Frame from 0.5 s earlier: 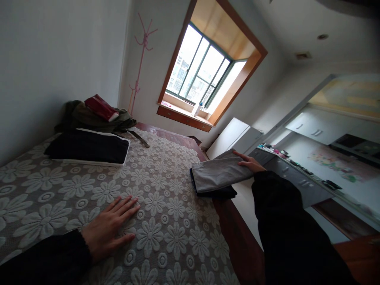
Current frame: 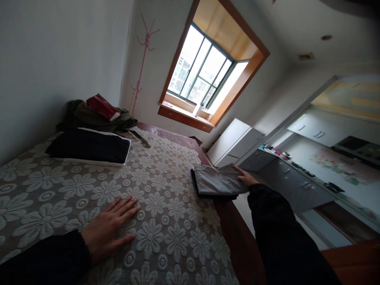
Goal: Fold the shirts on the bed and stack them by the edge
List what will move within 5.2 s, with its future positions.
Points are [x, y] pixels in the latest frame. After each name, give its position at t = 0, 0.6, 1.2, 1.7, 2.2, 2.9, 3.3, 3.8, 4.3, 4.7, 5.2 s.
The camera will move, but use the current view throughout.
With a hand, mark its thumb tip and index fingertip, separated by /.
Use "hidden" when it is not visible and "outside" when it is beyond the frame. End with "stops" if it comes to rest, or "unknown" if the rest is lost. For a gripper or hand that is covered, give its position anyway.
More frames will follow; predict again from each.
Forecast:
folded grey shirt: [217, 180] [216, 182] [220, 179] [203, 181] [207, 183] [210, 184] stops
right hand: [238, 179]/[232, 167] [231, 184]/[229, 172] [196, 167]/[194, 163] [203, 166]/[200, 164] [209, 172]/[208, 169] [215, 176]/[215, 173] stops

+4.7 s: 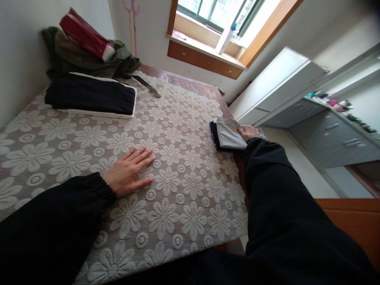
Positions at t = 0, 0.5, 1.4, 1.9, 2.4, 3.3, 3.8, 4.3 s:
folded grey shirt: [235, 134] [235, 135] [251, 138] stops
black T-shirt with patterned band: [91, 94] [91, 94] [91, 94] [91, 94] [91, 94] [122, 99] [143, 100] [137, 130]
left hand: [154, 180]/[156, 158] [154, 180]/[156, 158] [154, 181]/[156, 158] [153, 180]/[156, 158] [131, 144]/[137, 139] [129, 147]/[136, 136] [159, 136]/[150, 120] [21, 81]/[52, 71]
right hand: [239, 128]/[239, 126] [239, 129]/[241, 125] [240, 129]/[247, 127] [191, 113]/[191, 110] [118, 99]/[123, 98] [125, 163]/[128, 116] [136, 138]/[144, 111] [215, 108]/[219, 104]

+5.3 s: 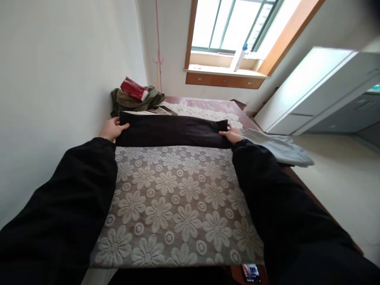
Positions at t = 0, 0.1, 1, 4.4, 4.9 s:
black T-shirt with patterned band: [173, 131] [173, 142] [170, 138] hidden hidden
right hand: [215, 135]/[219, 126] [214, 138]/[217, 127] [224, 137]/[226, 136] unknown

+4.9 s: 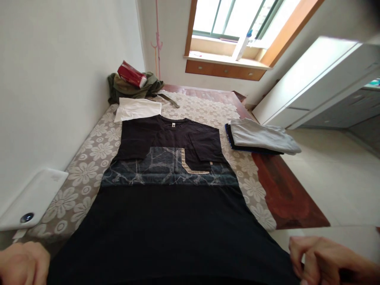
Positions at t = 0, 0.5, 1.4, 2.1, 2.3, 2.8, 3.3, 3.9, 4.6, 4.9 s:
black T-shirt with patterned band: hidden [168, 173] [168, 173] [168, 173] [168, 173] [168, 173] [168, 173] [173, 160] [171, 163] [170, 163]

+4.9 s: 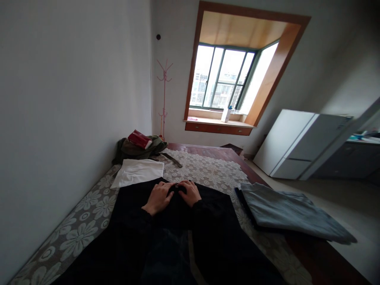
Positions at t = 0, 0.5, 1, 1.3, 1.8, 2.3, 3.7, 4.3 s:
black T-shirt with patterned band: [170, 240] [170, 244] [170, 243] [170, 244] [170, 247] [170, 247] [170, 251] [170, 251]
left hand: [173, 192]/[176, 183] [174, 195]/[175, 193] [169, 199]/[172, 201] [169, 198]/[175, 194] [169, 194]/[176, 184] [172, 193]/[175, 190] [173, 195]/[180, 190] [173, 195]/[181, 189]
right hand: [181, 192]/[177, 186] [179, 197]/[177, 194] [179, 199]/[180, 199] [180, 198]/[178, 195] [180, 194]/[177, 188] [177, 191]/[176, 191] [180, 187]/[179, 189] [182, 185]/[179, 189]

